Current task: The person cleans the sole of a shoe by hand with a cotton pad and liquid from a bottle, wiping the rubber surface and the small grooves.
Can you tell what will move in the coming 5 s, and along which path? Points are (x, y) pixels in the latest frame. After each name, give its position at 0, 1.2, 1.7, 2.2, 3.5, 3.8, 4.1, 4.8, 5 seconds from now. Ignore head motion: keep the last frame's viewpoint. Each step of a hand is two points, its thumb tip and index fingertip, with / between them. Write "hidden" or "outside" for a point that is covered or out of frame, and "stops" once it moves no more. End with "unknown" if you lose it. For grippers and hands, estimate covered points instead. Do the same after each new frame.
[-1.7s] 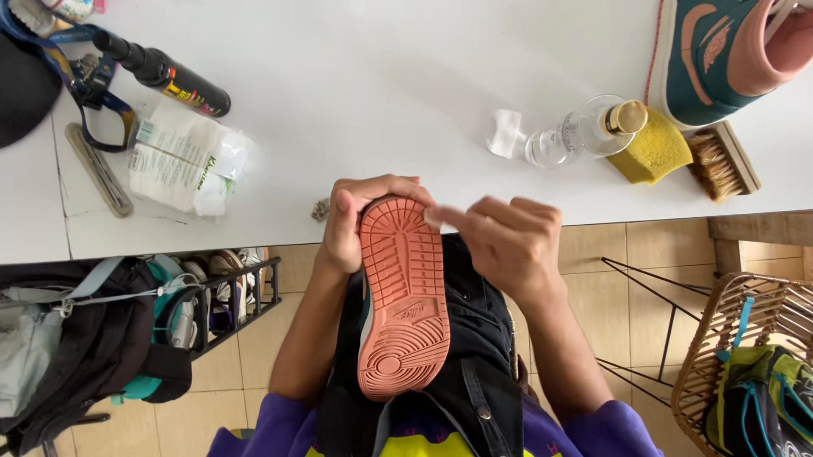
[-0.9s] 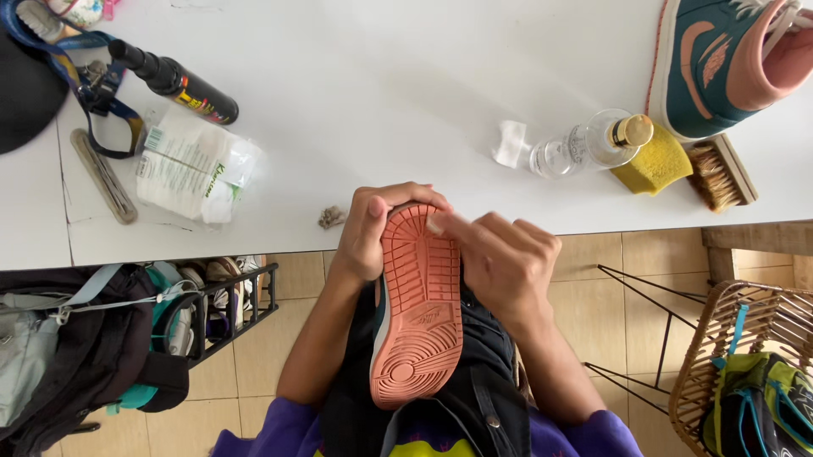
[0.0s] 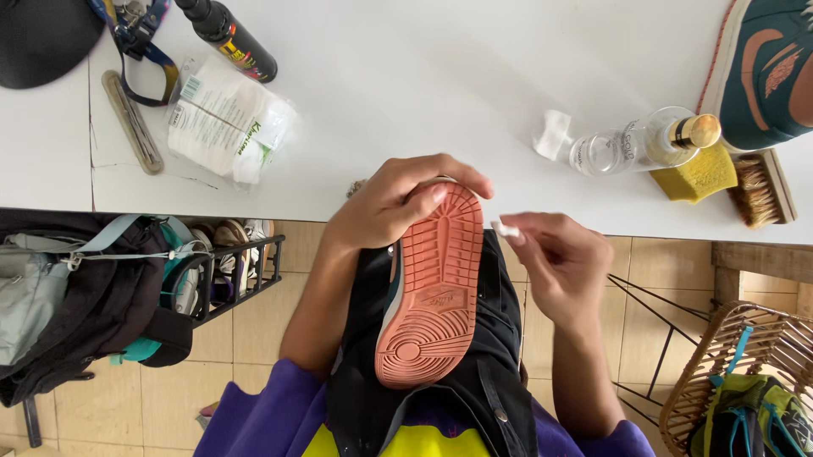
teal and pink sneaker: (431, 284) (457, 291) (463, 281) (459, 280) (452, 282) stops
small white cotton pad: (506, 230) (539, 176) (564, 184) (555, 179) (540, 160) (541, 159) (535, 170) (532, 178) (534, 178)
clear plastic bottle: (633, 146) (633, 146) (633, 146) (633, 146) (596, 171) (600, 171) (624, 160) (615, 161) (615, 161)
gold bottle cap: (699, 131) (699, 131) (720, 157) (565, 194) (565, 194) (565, 194) (565, 194) (666, 173) (672, 153)
left hand: (449, 179)/(492, 184) (549, 183)/(547, 179) (567, 184)/(568, 172) (560, 181)/(560, 175) (545, 172)/(540, 157) (545, 169)/(549, 156) (540, 177)/(542, 163) (542, 185)/(542, 165) (538, 181)/(538, 171)
right hand: (508, 231)/(503, 219) (541, 188)/(544, 177) (682, 146)/(732, 135) (591, 176)/(644, 189) (578, 192)/(595, 137) (560, 181)/(630, 133) (563, 173)/(672, 150) (645, 179)/(674, 171) (656, 157)/(682, 145)

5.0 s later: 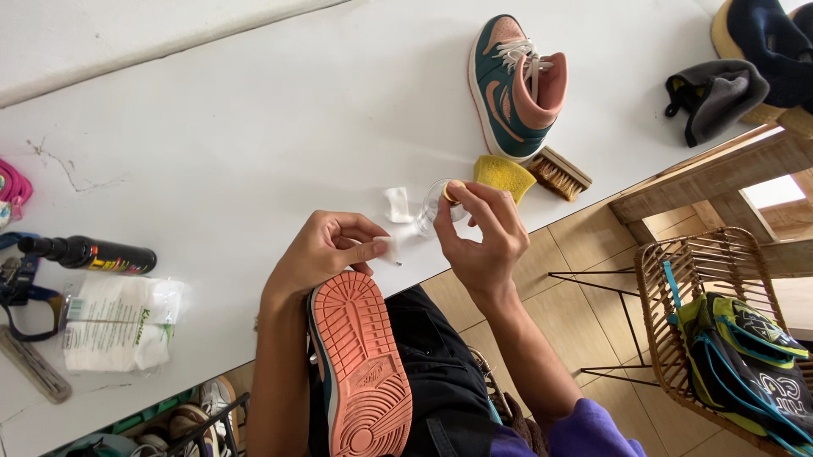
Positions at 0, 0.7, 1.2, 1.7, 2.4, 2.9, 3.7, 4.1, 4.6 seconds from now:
teal and pink sneaker: (361, 366) (344, 385) (339, 389) (340, 392) (338, 388) (337, 388) (315, 355) (319, 339) (314, 335)
small white cotton pad: (387, 248) (364, 255) (367, 255) (350, 262) (347, 266) (354, 274) (344, 335) (347, 325) (341, 335)
thin metal pick: (395, 263) (400, 252) (404, 244) hidden hidden hidden hidden hidden hidden
left hand: (389, 249)/(390, 240) (356, 263)/(355, 248) (354, 274)/(345, 259) (349, 272)/(351, 250) (349, 264)/(348, 257) (350, 273)/(348, 259) (271, 241)/(334, 251) (278, 240)/(336, 246) (279, 240)/(340, 245)
right hand: (448, 198)/(450, 186) (372, 251)/(374, 244) (374, 260)/(380, 253) (371, 263)/(358, 258) (334, 276)/(329, 251) (347, 270)/(338, 271) (364, 318)/(351, 333) (374, 294)/(354, 320) (354, 318)/(346, 337)

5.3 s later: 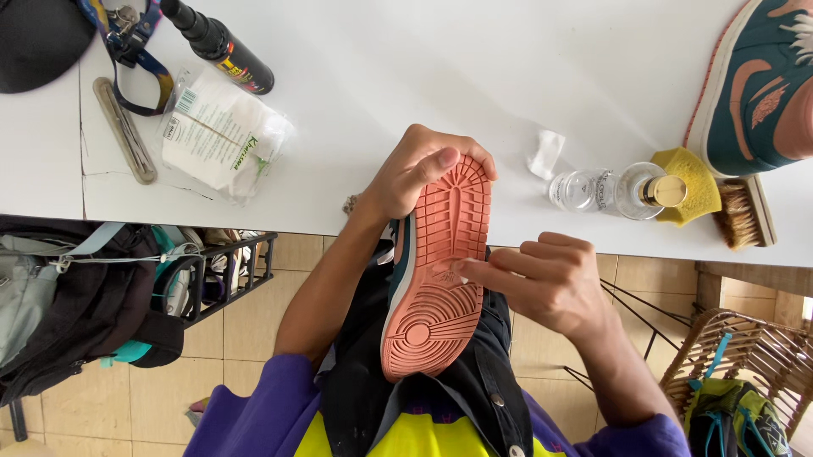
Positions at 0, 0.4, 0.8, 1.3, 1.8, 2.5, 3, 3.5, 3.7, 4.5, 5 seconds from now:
small white cotton pad: (465, 270) (436, 279) (448, 278) (430, 278) (454, 274) (426, 294) (432, 275) (428, 281) (421, 286) (433, 292) (430, 298)
left hand: (458, 149)/(503, 178) (446, 146)/(496, 182) (453, 153)/(500, 179) (439, 150)/(488, 187) (448, 153)/(494, 179) (441, 157)/(487, 190) (435, 144)/(487, 176) (440, 155)/(487, 178) (433, 150)/(486, 181) (445, 160)/(490, 189) (453, 164)/(495, 195)
right hand: (490, 265)/(465, 276) (463, 274)/(442, 284) (462, 271)/(448, 280) (460, 284)/(432, 282) (487, 272)/(455, 276) (467, 298)/(428, 292) (467, 279)/(436, 276) (467, 277)/(429, 281) (462, 296)/(422, 290) (463, 286)/(435, 293) (461, 290)/(429, 301)

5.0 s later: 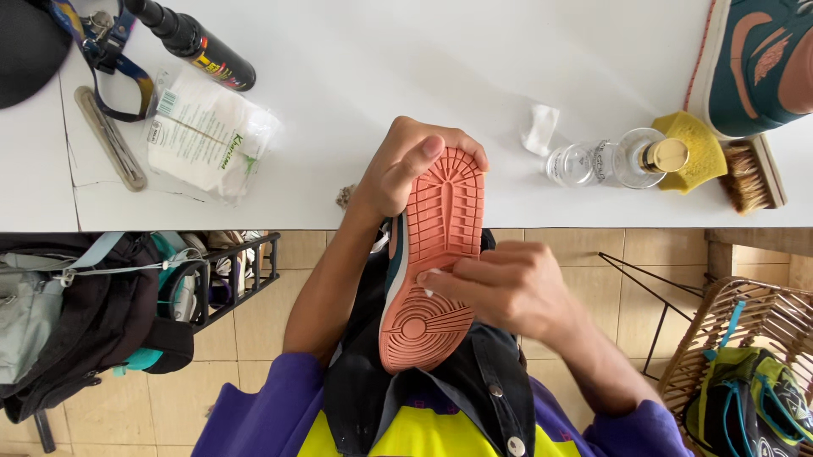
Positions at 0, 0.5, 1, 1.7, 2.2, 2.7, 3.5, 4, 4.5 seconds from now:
teal and pink sneaker: (433, 258) (430, 253) (431, 257) (429, 253) (428, 256) (428, 258) (435, 263) (416, 231) (415, 176)
small white cotton pad: (427, 283) (426, 269) (428, 292) (425, 270) (426, 270) (426, 279) (458, 283) (524, 243) (510, 171)
left hand: (438, 142)/(487, 173) (431, 140)/(483, 167) (437, 143)/(483, 172) (426, 131)/(481, 164) (430, 143)/(481, 170) (436, 139)/(485, 173) (443, 157)/(479, 178) (326, 124)/(385, 115) (382, 180)/(347, 114)
right hand: (458, 273)/(425, 286) (467, 268)/(427, 272) (457, 271)/(424, 289) (465, 272)/(428, 271) (460, 266)/(427, 271) (446, 282)/(434, 285) (479, 287)/(458, 290) (526, 233)/(515, 237) (515, 178)/(512, 158)

